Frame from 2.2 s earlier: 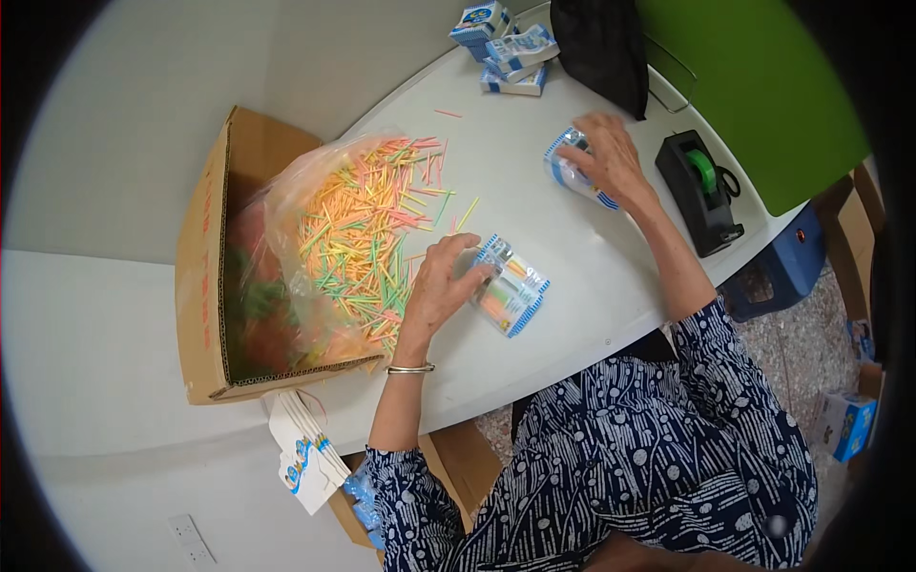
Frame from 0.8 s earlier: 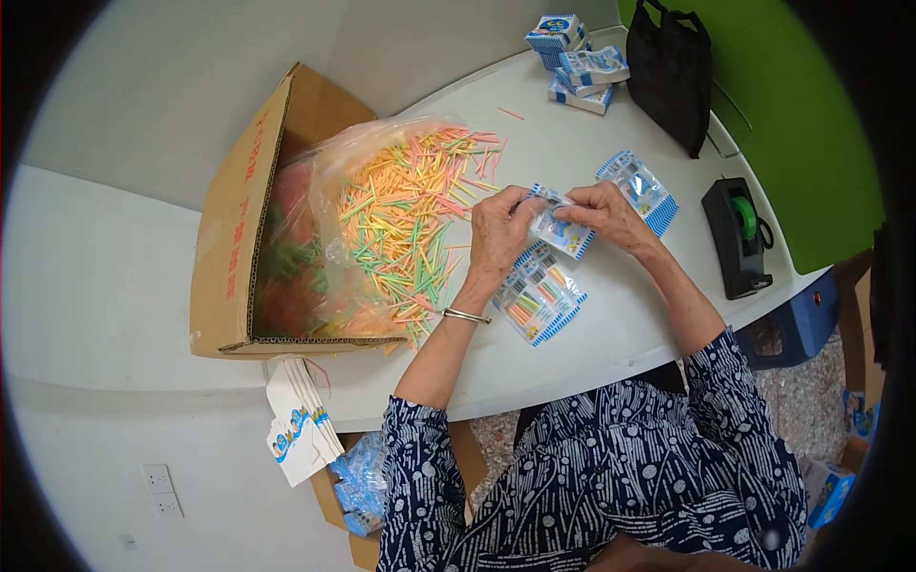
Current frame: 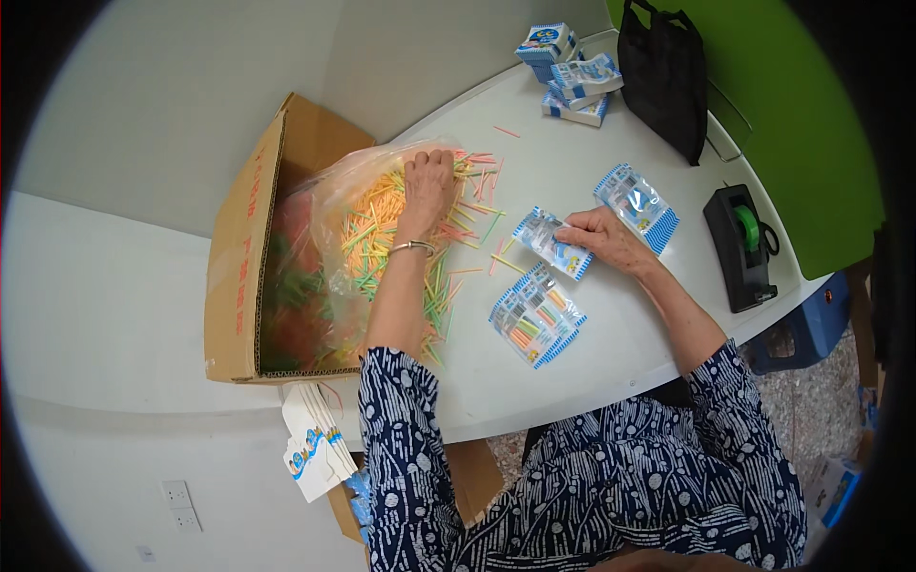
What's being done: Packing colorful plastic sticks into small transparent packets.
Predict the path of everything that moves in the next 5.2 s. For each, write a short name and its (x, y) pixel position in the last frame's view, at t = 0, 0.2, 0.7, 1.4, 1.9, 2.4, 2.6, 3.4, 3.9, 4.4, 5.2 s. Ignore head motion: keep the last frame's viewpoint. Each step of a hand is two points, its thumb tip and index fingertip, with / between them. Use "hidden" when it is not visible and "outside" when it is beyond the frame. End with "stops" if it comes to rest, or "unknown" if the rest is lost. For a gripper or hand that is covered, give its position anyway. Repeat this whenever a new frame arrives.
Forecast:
blue-edged transparent packet: (554, 243) (555, 245) (554, 247) (551, 249) (551, 247) (551, 238) (547, 222) (496, 169) (510, 209) (523, 243) (524, 240)
bunch of green, yellow and pink sticks: hidden hidden hidden hidden hidden (426, 158) (403, 173) (469, 206) (421, 200) (448, 208) (520, 243)
left hand: (451, 171)/(447, 156) (441, 165)/(445, 154) (449, 166)/(450, 155) (446, 166)/(449, 151) (447, 168)/(448, 158) (432, 163)/(426, 159) (413, 165)/(412, 159) (476, 191)/(478, 180) (409, 181)/(439, 175) (447, 187)/(491, 186) (491, 210)/(488, 187)
right hand: (560, 234)/(570, 251) (559, 234)/(572, 252) (560, 239)/(569, 252) (557, 238)/(568, 254) (556, 238)/(569, 254) (558, 229)/(566, 246) (560, 216)/(561, 232) (498, 172)/(487, 176) (515, 207)/(514, 216) (528, 241)/(526, 250) (532, 229)/(528, 240)

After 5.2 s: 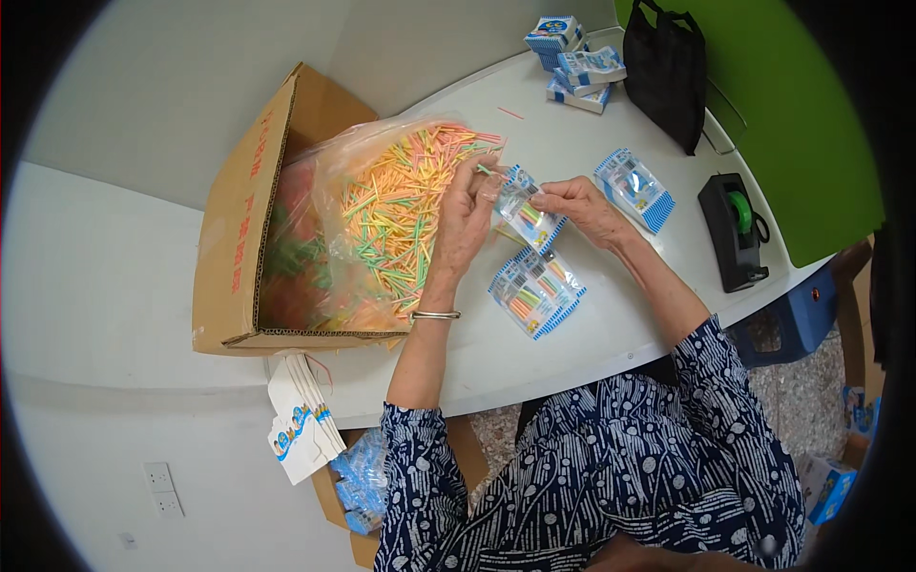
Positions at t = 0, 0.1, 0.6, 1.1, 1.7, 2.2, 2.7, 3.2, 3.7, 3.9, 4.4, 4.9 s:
blue-edged transparent packet: (528, 210) (534, 213) (534, 209) (559, 184) (560, 180) (549, 202) (543, 216) (540, 220) (544, 219) (542, 221) (542, 212) (542, 210)
bunch of green, yellow and pink sticks: (524, 213) (533, 219) (534, 219) (558, 194) (560, 190) (549, 210) (544, 224) (541, 228) (545, 225) (546, 227) (544, 223) (546, 219)
single yellow plastic stick: hidden hidden hidden (514, 235) (491, 183) (466, 132) (506, 152) (510, 164) (521, 182) (530, 193) hidden hidden
left hand: (499, 177)/(496, 157) (506, 182)/(505, 167) (508, 182)/(511, 165) (512, 208)/(509, 189) (508, 209)/(510, 199) (478, 150)/(459, 130) (512, 170)/(482, 123) (517, 188)/(497, 147) (480, 188)/(493, 173) (492, 196)/(510, 183) (527, 199)/(520, 174) (531, 202)/(520, 170)
right hand: (536, 201)/(530, 212) (537, 201)/(531, 212) (539, 201)/(529, 206) (560, 193)/(552, 198) (566, 189)/(559, 197) (551, 211)/(559, 225) (549, 225)/(544, 230) (548, 230)/(539, 232) (552, 226)/(546, 232) (551, 229)/(545, 235) (549, 216)/(540, 225) (547, 228)/(537, 228)

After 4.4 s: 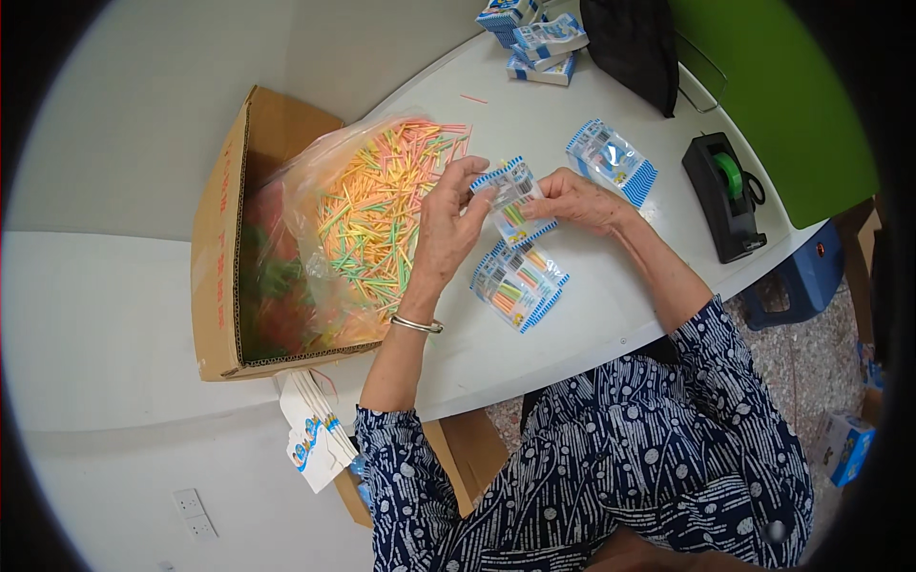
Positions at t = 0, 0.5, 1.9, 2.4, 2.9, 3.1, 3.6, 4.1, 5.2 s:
blue-edged transparent packet: (512, 202) (512, 199) (519, 277) stops
blue-edged transparent packet: hidden (612, 160) (605, 157) (535, 188) (537, 204) (533, 205) (528, 195) stops
bunch of green, yellow and pink sticks: (512, 214) (514, 211) (514, 271) stops
left hand: (493, 191)/(483, 165) (498, 194)/(482, 161) (521, 238)/(507, 204) (530, 177)/(508, 150) (516, 186)/(513, 180) (510, 185)/(506, 179) (484, 127)/(464, 112) (450, 170)/(445, 167) (418, 139)/(398, 138)
right hand: (520, 205)/(513, 214) (519, 218)/(511, 218) (611, 145)/(620, 134) (549, 186)/(551, 174) (540, 193)/(544, 197) (537, 192)/(544, 200) (537, 184)/(557, 198) stops

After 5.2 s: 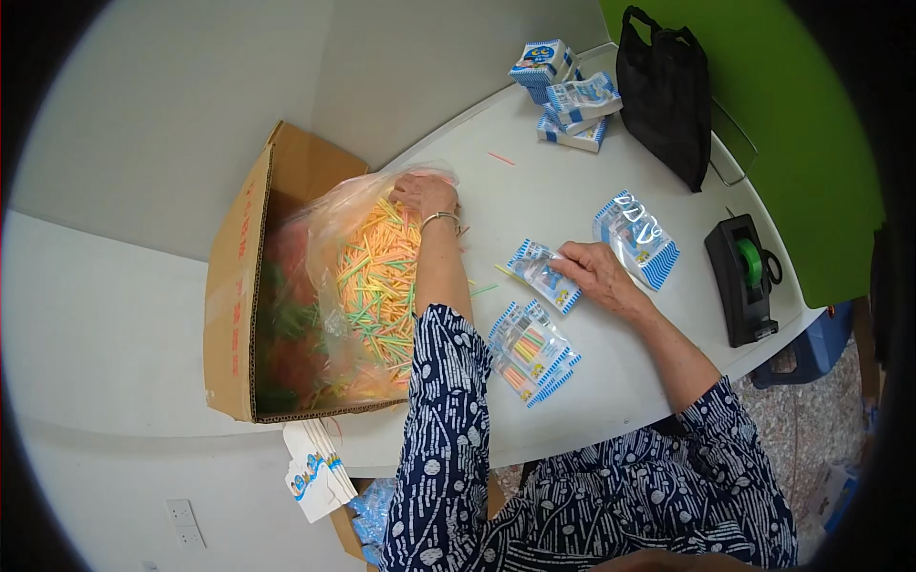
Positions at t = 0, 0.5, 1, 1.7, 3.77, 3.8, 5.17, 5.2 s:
blue-edged transparent packet: (547, 276) (536, 275) (545, 246) (456, 220) (484, 282) (485, 282) (498, 297) (500, 297)
bunch of pink and yellow sticks: hidden (400, 207) (389, 231) (424, 251) (400, 253) (403, 252) (499, 300) (502, 299)
left hand: (436, 193)/(416, 190) (422, 205)/(413, 205) (378, 218)/(388, 215) (426, 235)/(423, 232) (381, 237)/(399, 230) (384, 237)/(402, 232) (465, 275)/(466, 256) (473, 278)/(473, 258)
right hand: (552, 264)/(567, 275) (548, 262)/(566, 273) (550, 243)/(553, 256) (458, 220)/(447, 223) (488, 281)/(486, 283) (489, 282)/(486, 284) (504, 284)/(495, 286) (504, 285)/(495, 286)

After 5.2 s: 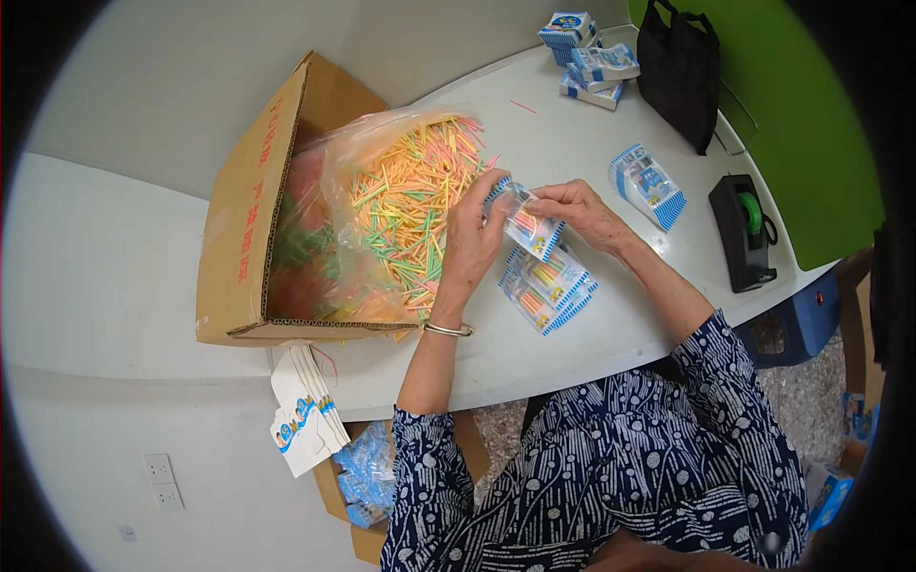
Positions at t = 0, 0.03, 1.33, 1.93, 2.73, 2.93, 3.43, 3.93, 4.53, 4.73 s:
blue-edged transparent packet: (524, 219) (525, 219) (537, 251) (520, 301) stops
blue-edged transparent packet: (646, 184) (646, 184) (646, 184) (643, 184) (566, 217) (559, 215) (557, 203) (558, 203) (529, 152) (512, 141)
bunch of pink and yellow sticks: (524, 223) (526, 223) (539, 258) (522, 303) stops
bunch of mostly pink sticks: hidden hidden hidden hidden hidden hidden hidden hidden (436, 158) (479, 170)
left hand: (497, 190)/(497, 177) (504, 195)/(503, 180) (540, 238)/(532, 200) (556, 242)/(545, 209) (547, 203)/(546, 197) (536, 200)/(536, 194) (441, 162)/(458, 142) (452, 167)/(455, 157) (431, 147)/(448, 147) (464, 155)/(476, 153)
right hand: (531, 206)/(519, 211) (531, 207)/(519, 211) (543, 272)/(550, 274) (650, 176)/(658, 165) (572, 208)/(580, 215) (565, 206)/(582, 219) (570, 200)/(591, 216) (571, 200)/(586, 217) (534, 159)/(526, 164) (507, 151)/(497, 156)

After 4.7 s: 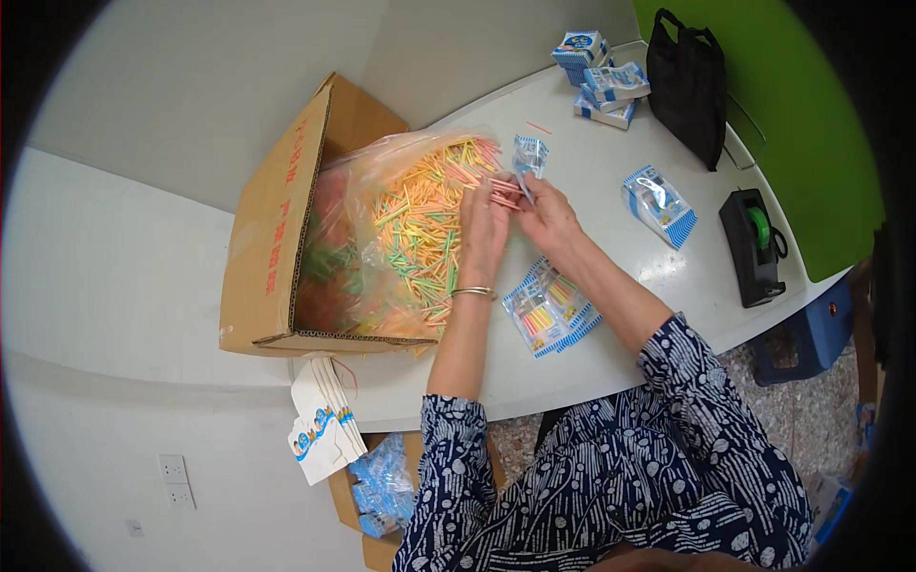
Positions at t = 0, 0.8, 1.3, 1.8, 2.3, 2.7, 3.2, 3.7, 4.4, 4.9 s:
blue-edged transparent packet: (530, 163) (507, 167) (534, 213) (539, 220) (540, 219) (529, 209) (536, 218) (539, 235) (524, 332) (524, 332)
blue-edged transparent packet: hidden hidden hidden hidden hidden (655, 206) (655, 206) (655, 206) (655, 204) (587, 221)
bunch of mostly pink sticks: (498, 192) (487, 198) (455, 173) (474, 176) (522, 207) (528, 212) (535, 226) (536, 244) (522, 334) (522, 334)
left hand: (484, 177)/(496, 175) (469, 177)/(485, 176) (445, 154)/(467, 151) (469, 156)/(493, 149) (507, 184)/(517, 174) (512, 190)/(514, 177) (529, 203)/(525, 179) (544, 216)/(537, 191) (566, 250)/(555, 221) (577, 215)/(574, 216)
right hand: (526, 172)/(516, 178) (520, 166)/(513, 167) (547, 213)/(549, 223) (552, 222)/(549, 228) (552, 219)/(546, 222) (543, 209)/(536, 211) (540, 222)/(533, 221) (547, 241)/(544, 245) (660, 196)/(665, 184) (599, 223)/(603, 213)

